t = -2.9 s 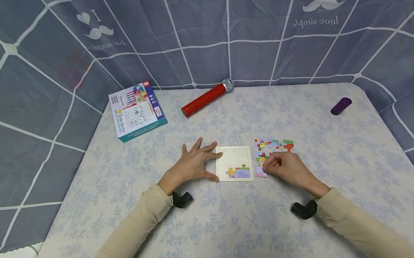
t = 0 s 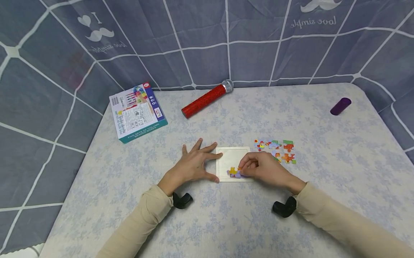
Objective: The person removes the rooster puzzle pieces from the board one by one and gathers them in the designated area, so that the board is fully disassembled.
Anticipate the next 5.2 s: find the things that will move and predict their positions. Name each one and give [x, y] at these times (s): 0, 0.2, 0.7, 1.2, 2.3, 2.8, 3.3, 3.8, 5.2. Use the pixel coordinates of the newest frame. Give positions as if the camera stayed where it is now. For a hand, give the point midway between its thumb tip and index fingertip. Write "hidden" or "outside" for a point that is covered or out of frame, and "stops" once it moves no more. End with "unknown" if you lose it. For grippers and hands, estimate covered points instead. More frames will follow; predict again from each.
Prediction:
yellow and purple puzzle piece: [234, 173] [244, 171] [271, 171] [277, 174] [277, 173] hidden hidden hidden [276, 173]
right hand: [240, 172] [250, 170] [275, 168] [280, 169] [281, 169] [261, 166] [244, 167] [244, 168] unknown

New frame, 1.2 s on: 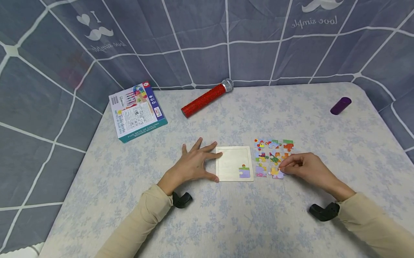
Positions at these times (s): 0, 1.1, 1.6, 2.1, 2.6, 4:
right hand: [280, 169] [280, 169] [261, 167] [244, 167] [244, 168] unknown

